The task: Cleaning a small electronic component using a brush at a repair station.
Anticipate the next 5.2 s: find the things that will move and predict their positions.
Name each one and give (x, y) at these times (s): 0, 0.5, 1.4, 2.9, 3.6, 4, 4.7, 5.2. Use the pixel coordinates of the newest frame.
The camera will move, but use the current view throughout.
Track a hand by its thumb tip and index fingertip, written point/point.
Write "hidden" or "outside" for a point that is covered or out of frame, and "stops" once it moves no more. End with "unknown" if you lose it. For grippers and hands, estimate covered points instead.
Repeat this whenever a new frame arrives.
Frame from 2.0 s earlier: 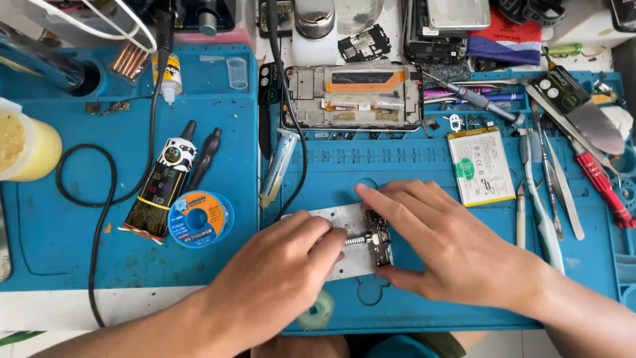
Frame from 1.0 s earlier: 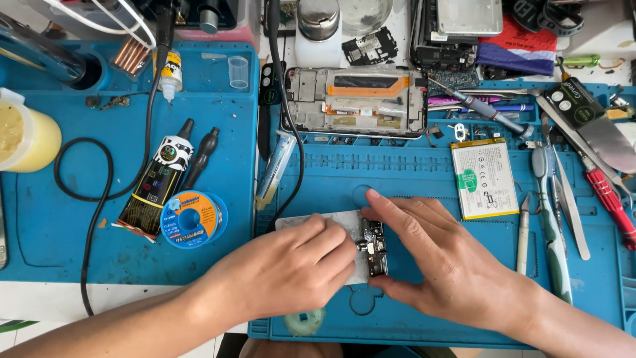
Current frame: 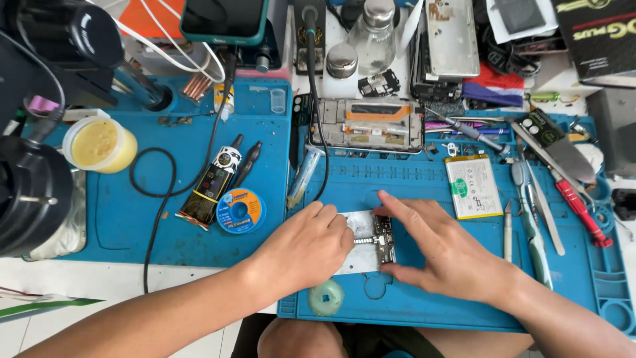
smartphone in teal case: (225, 15) (225, 15) (225, 15) outside outside outside outside outside
left hand: (337, 231)/(329, 247) (343, 192)/(298, 198) (275, 64)/outside (221, 11)/outside outside outside (265, 5)/outside outside

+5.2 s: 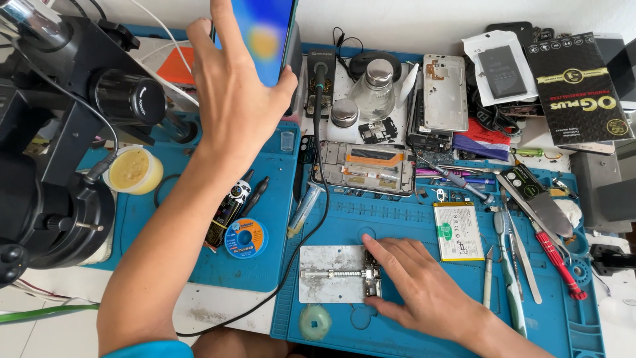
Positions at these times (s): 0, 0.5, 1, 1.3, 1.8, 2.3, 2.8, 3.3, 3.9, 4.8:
smartphone in teal case: (258, 35) (251, 36) (253, 38) (253, 37) (249, 34) (247, 34) (246, 38) (243, 36) (247, 37) (255, 34)
left hand: (285, 65)/outside (280, 60)/outside (279, 69)/outside (283, 68)/outside (284, 64)/outside (280, 64)/outside (280, 63)/outside (279, 66)/(229, 34) (285, 63)/(237, 17) (287, 60)/outside

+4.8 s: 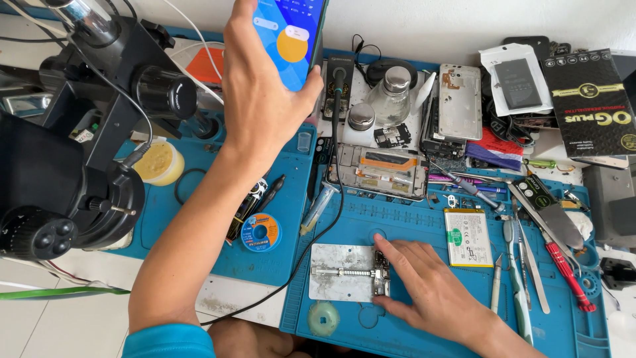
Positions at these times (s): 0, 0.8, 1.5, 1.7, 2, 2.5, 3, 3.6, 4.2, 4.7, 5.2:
smartphone in teal case: (287, 38) (297, 17) (292, 29) (295, 35) (295, 35) (295, 35) (295, 35) hidden hidden hidden hidden
left hand: (313, 63)/(253, 1) (317, 52)/outside (318, 26)/(265, 6) (276, 28)/(276, 39) (279, 56)/(276, 51) (277, 55)/(266, 30) (328, 270)/(326, 192) (365, 292)/(362, 271) (368, 283)/(373, 262) (372, 279)/(378, 259) (364, 280)/(371, 261)

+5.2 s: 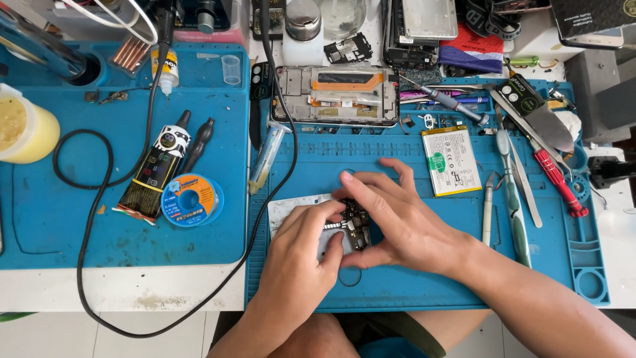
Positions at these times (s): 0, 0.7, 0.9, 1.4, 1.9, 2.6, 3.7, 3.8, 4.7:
small black circuit board: (357, 224) (356, 222) (353, 226) (360, 226) (337, 207) (344, 172) (341, 167) stops
green and white toothbrush: (513, 199) (513, 199) (513, 199) (513, 199) (513, 199) (486, 207) (397, 200) (402, 193) (411, 182)
left hand: (336, 233)/(341, 208) (332, 230)/(338, 209) (327, 233)/(338, 199) (351, 216)/(344, 176) (324, 216)/(326, 189) (327, 205)/(340, 188) (325, 186)/(326, 179) (326, 184)/(325, 176) (323, 184)/(327, 168)
right hand: (345, 268)/(345, 179) (353, 255)/(346, 165) (344, 252)/(341, 175) (354, 247)/(384, 209) (547, 183)/(539, 180) (511, 237)/(497, 209) (428, 231)/(406, 200) (435, 222)/(415, 192) (438, 226)/(426, 193)

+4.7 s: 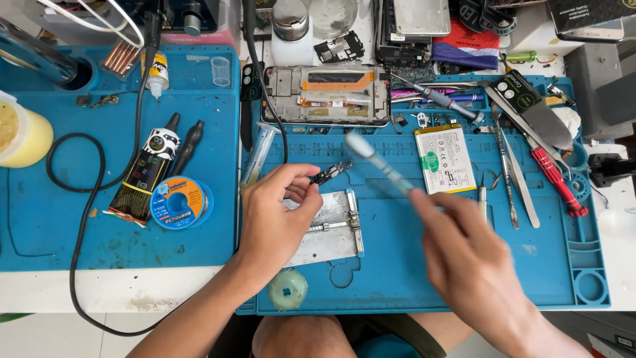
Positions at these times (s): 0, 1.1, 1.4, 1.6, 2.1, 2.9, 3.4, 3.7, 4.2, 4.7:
small black circuit board: (332, 172) (328, 175) (332, 171) (331, 170) (328, 172) (331, 171) (328, 170) (332, 166) (339, 161) (339, 161)
green and white toothbrush: (403, 185) (394, 201) (411, 185) (412, 188) (397, 196) (412, 193) (405, 200) (397, 203) (403, 204) (406, 200)
right hand: (432, 231)/(419, 197) (413, 233)/(402, 203) (439, 223)/(423, 196) (436, 223)/(422, 195) (426, 222)/(406, 199) (435, 223)/(419, 196) (427, 228)/(414, 205) (421, 227)/(403, 202) (428, 221)/(412, 204) (423, 222)/(406, 200)

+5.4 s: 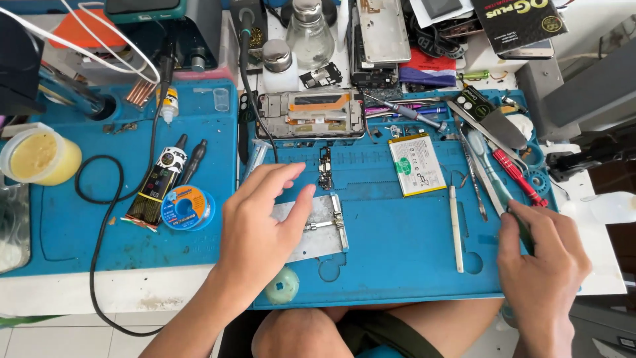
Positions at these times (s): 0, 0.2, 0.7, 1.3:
small black circuit board: (325, 168) (325, 168) (325, 168) (331, 181)
green and white toothbrush: (500, 191) (485, 199) (467, 200) (467, 200)
left hand: (310, 188)/(305, 166) (285, 213)/(280, 198) (303, 168)/(306, 147) (306, 136)/(315, 99)
right hand: (511, 215)/(515, 202) (494, 221)/(493, 209) (372, 207)/(363, 185) (339, 171)/(330, 173)

